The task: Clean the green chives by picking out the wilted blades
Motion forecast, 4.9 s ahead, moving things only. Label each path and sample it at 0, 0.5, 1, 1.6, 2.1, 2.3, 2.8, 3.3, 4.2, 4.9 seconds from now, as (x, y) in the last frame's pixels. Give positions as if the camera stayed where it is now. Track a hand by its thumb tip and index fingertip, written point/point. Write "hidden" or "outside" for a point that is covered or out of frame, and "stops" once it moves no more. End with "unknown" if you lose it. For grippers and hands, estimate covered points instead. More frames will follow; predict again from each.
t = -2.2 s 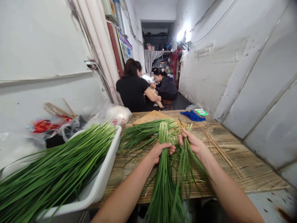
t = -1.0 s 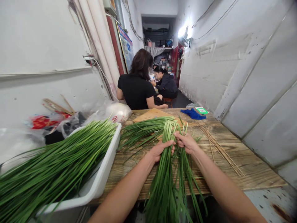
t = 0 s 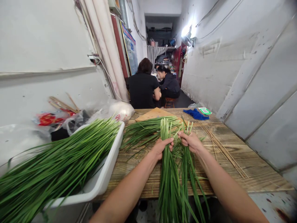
thinner bunch of green chives: (187, 163) (188, 162) (192, 162) (197, 162) (193, 161) (195, 161) (197, 161) (194, 162) (188, 162) (187, 164)

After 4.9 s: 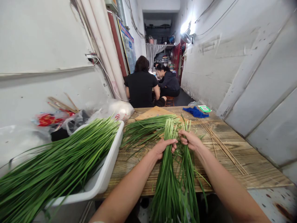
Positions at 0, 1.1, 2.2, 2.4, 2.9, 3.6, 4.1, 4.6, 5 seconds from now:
thick bunch of green chives: (167, 167) (167, 166) (166, 166) (165, 166) (163, 166) (163, 166) (162, 162) stops
thinner bunch of green chives: (187, 162) (187, 161) (189, 160) (190, 160) (192, 160) (194, 162) (194, 163) (193, 163) (191, 162)
left hand: (177, 140)/(177, 142) (176, 139)/(173, 141) (174, 138)/(171, 140) (173, 137)/(170, 139) (171, 136)/(170, 139) stops
right hand: (178, 131)/(182, 134) (180, 128)/(184, 132) (179, 129)/(183, 134) (180, 129)/(183, 133) (182, 127)/(187, 131) (178, 133)/(186, 136) (179, 131)/(186, 135) (179, 127)/(182, 134) (179, 128)/(181, 134)

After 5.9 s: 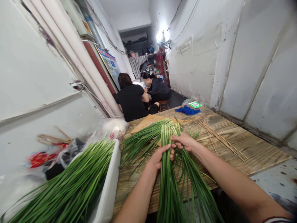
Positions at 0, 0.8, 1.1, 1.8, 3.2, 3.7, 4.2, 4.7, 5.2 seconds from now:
thinner bunch of green chives: (189, 167) (189, 165) (190, 164) (190, 164) (196, 165) (193, 165) stops
left hand: (172, 145)/(175, 147) (170, 143)/(168, 145) (169, 143)/(168, 146) (169, 142)/(167, 146) (165, 141)/(164, 144) (167, 142)/(166, 145) (170, 143)/(168, 146) stops
right hand: (169, 138)/(175, 140) (172, 131)/(176, 135) (173, 130)/(178, 132) (174, 132)/(179, 133) (171, 137)/(174, 137) (171, 133)/(175, 136) (170, 136)/(176, 137) (174, 131)/(178, 132) (178, 126)/(183, 129)

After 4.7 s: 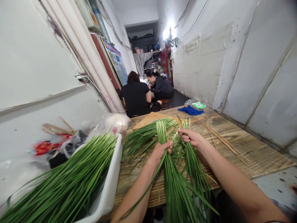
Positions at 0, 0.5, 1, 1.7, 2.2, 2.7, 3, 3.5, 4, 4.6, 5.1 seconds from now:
left hand: (174, 142)/(171, 145) (174, 142)/(171, 145) (168, 138)/(167, 142) (169, 139)/(168, 142) (170, 139)/(169, 142) (170, 139)/(169, 142) (170, 139)/(170, 142) (173, 142)/(175, 144) (176, 144)/(178, 145) (174, 142)/(175, 145) (173, 141)/(174, 144)
right hand: (177, 129)/(181, 131) (181, 125)/(186, 128) (177, 134)/(182, 134) (176, 134)/(182, 134) (176, 131)/(180, 134) (177, 134)/(178, 135) (176, 133)/(178, 135) (175, 129)/(179, 134) (172, 138)/(179, 141) (173, 134)/(179, 137) (173, 136)/(179, 138)

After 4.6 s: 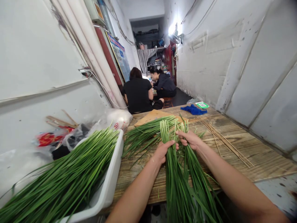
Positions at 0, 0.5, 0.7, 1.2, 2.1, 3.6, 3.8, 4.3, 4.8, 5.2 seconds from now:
right hand: (175, 133)/(181, 136) (175, 135)/(181, 137) (174, 137)/(179, 140) (179, 130)/(183, 132) (180, 128)/(185, 130) (187, 121)/(190, 125) (184, 124)/(189, 128) stops

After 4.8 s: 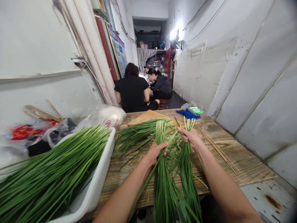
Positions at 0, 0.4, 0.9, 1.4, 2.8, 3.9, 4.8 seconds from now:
thick bunch of green chives: (162, 170) (162, 170) (159, 171) (159, 170) (162, 171) (158, 166) (156, 166)
thinner bunch of green chives: (186, 165) (185, 165) (185, 165) (188, 166) hidden (184, 162) (192, 167)
left hand: (169, 143)/(167, 145) (169, 143)/(166, 145) (167, 143)/(168, 146) (167, 142)/(167, 146) (166, 147)/(172, 143) (161, 150)/(171, 139) (159, 150)/(170, 140)

